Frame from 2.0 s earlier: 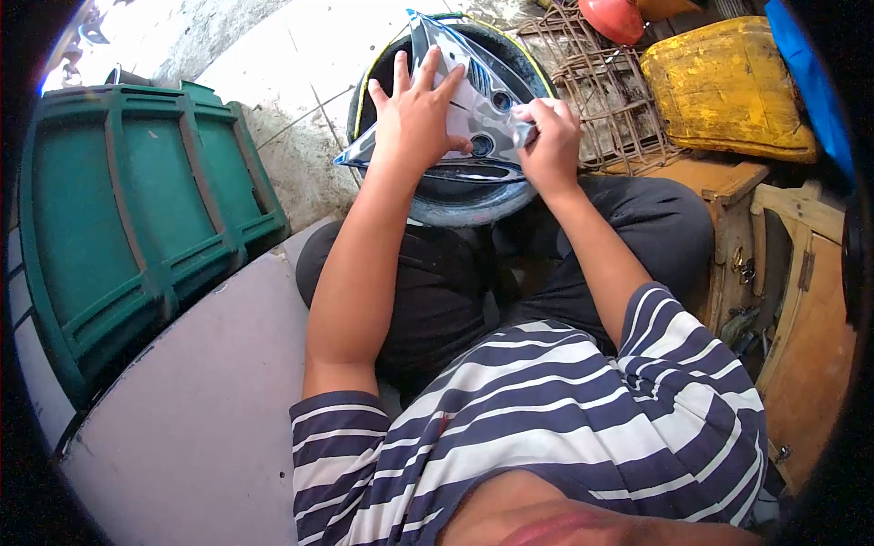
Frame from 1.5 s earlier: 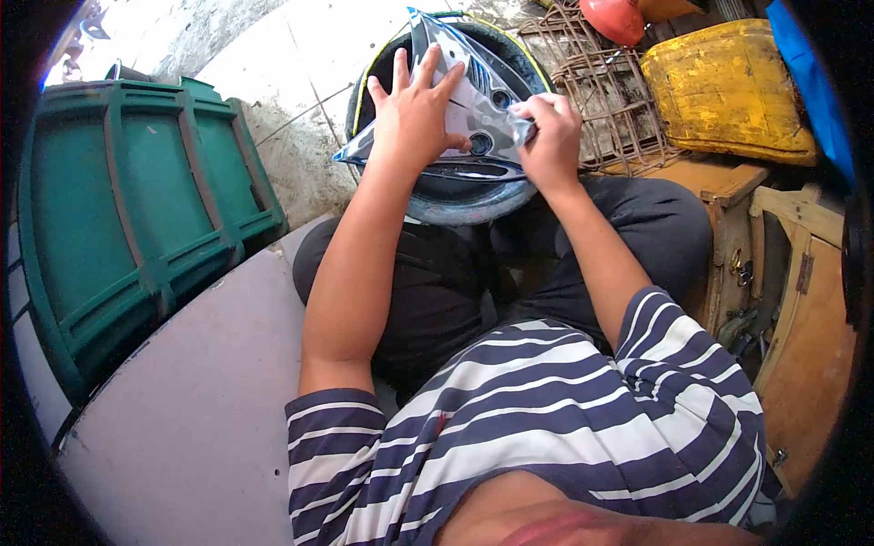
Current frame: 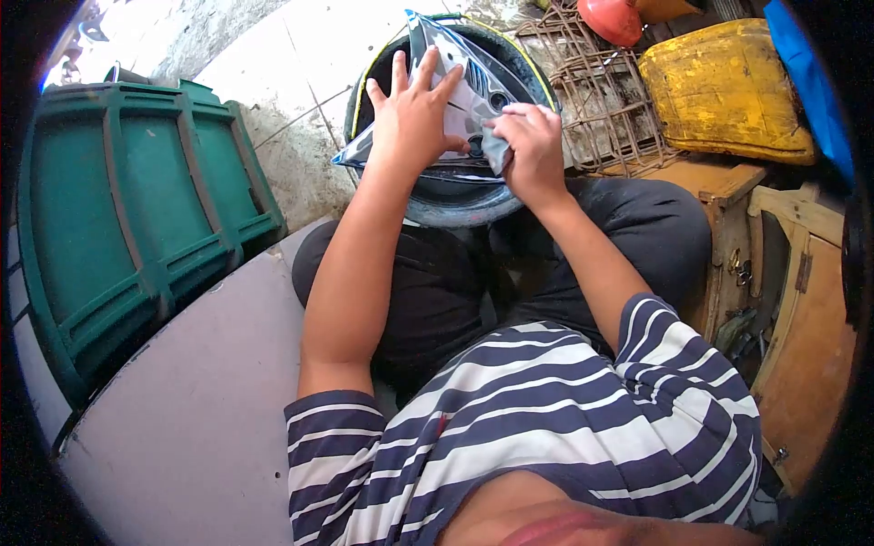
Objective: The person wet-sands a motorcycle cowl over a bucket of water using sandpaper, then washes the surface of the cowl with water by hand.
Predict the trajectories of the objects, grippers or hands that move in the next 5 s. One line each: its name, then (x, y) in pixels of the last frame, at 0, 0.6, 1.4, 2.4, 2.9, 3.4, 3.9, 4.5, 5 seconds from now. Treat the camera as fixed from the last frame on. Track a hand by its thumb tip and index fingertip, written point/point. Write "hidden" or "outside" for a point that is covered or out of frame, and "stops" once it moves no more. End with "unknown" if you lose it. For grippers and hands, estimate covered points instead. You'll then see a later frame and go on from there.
grey sandpaper sheet: (496, 147) (519, 133) (510, 138) (491, 151) (496, 146) (503, 141) (519, 132) (496, 145) (529, 111)
right hand: (498, 136)/(500, 126) (514, 124)/(518, 118) (507, 130)/(509, 122) (488, 142)/(491, 134) (494, 136)/(496, 129) (500, 129)/(503, 123) (507, 126)/(514, 118) (495, 135)/(497, 127) (519, 115)/(526, 108)

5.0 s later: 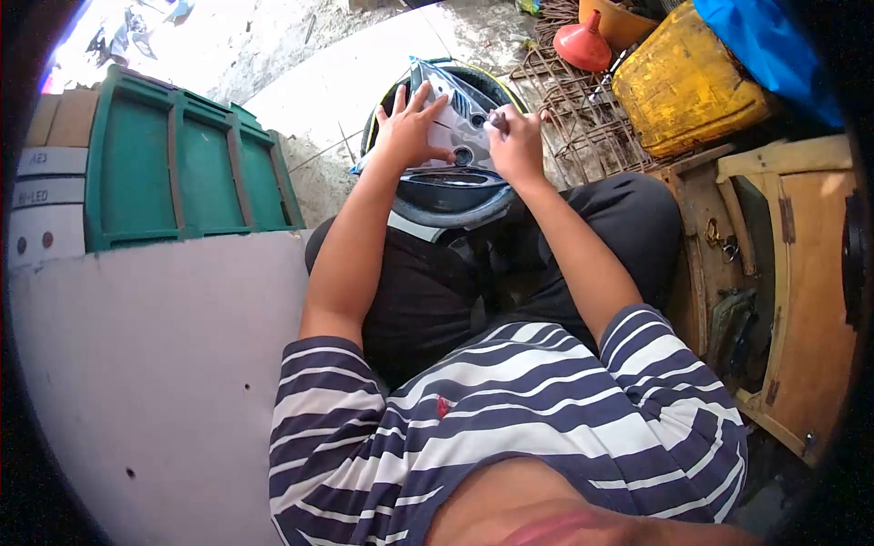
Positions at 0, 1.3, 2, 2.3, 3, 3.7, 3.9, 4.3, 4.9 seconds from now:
grey sandpaper sheet: (498, 123) (478, 146) (475, 156) (476, 151) (475, 153) (482, 136) (475, 142) (472, 145) (470, 151)
right hand: (491, 128)/(495, 121) (487, 157)/(474, 129) (492, 169)/(475, 137) (489, 164)/(478, 132) (489, 170)/(479, 136) (491, 145)/(482, 117) (488, 146)/(476, 123) (480, 145)/(474, 126) (481, 147)/(473, 134)

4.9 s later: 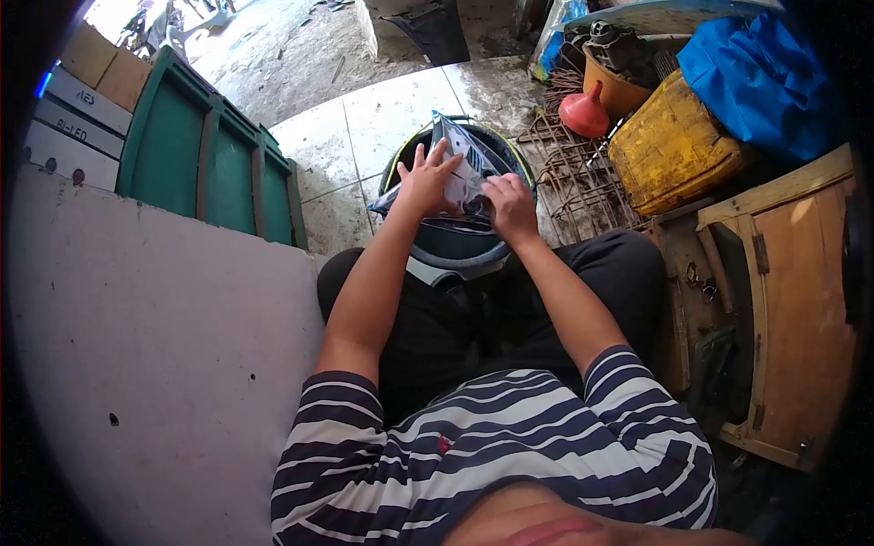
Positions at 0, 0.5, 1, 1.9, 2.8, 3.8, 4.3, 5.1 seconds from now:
grey sandpaper sheet: (479, 201) (478, 203) (482, 195) (482, 192) (484, 189) (479, 194) (488, 191) (493, 186)

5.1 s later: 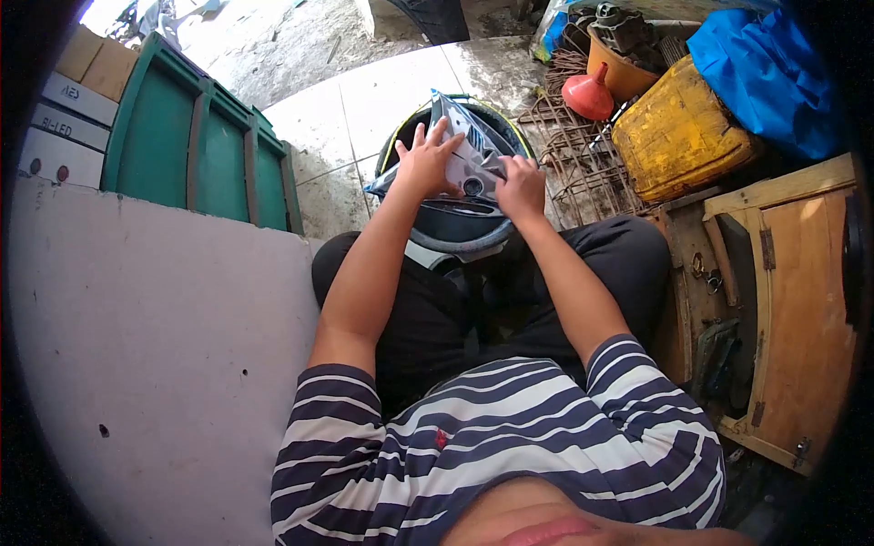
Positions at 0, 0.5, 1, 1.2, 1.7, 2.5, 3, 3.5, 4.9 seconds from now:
grey sandpaper sheet: (494, 167) (481, 173) (481, 172) (496, 165) (486, 169) (477, 176) stops
right hand: (498, 177)/(499, 160) (489, 183)/(490, 167) (486, 182)/(487, 171) (494, 174)/(498, 167) (488, 178)/(492, 170) (489, 181)/(485, 167) stops

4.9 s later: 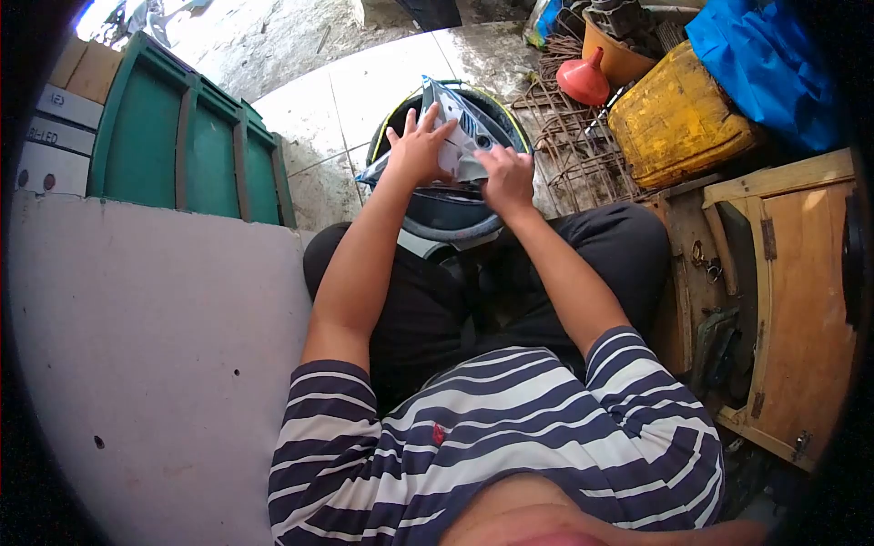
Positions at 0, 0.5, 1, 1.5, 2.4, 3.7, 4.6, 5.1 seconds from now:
grey sandpaper sheet: (471, 168) (472, 168) (471, 170) (480, 163) (472, 168) (482, 153) (473, 171) (469, 175)

